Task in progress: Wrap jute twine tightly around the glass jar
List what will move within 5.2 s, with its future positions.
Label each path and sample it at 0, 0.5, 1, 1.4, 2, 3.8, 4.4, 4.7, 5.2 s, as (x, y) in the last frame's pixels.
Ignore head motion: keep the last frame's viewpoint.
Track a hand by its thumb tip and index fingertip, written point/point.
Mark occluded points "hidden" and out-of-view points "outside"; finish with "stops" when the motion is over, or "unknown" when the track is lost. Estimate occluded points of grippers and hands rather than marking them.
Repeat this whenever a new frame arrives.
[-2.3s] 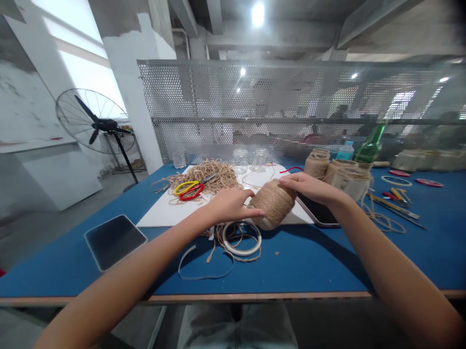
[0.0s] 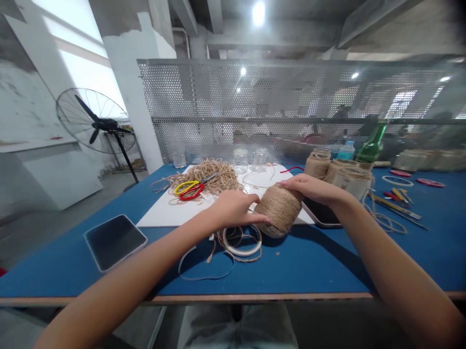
twine-wrapped glass jar: (278, 210) (277, 205) (270, 201) (271, 202) (273, 204) (273, 204) (273, 205) (272, 205) (267, 202)
left hand: (270, 222)/(256, 203) (261, 214)/(253, 198) (258, 212)/(250, 197) (261, 212)/(251, 201) (264, 216)/(250, 200) (256, 209)/(251, 201) (256, 209)/(253, 200) (259, 213)/(257, 199) (257, 215)/(252, 202)

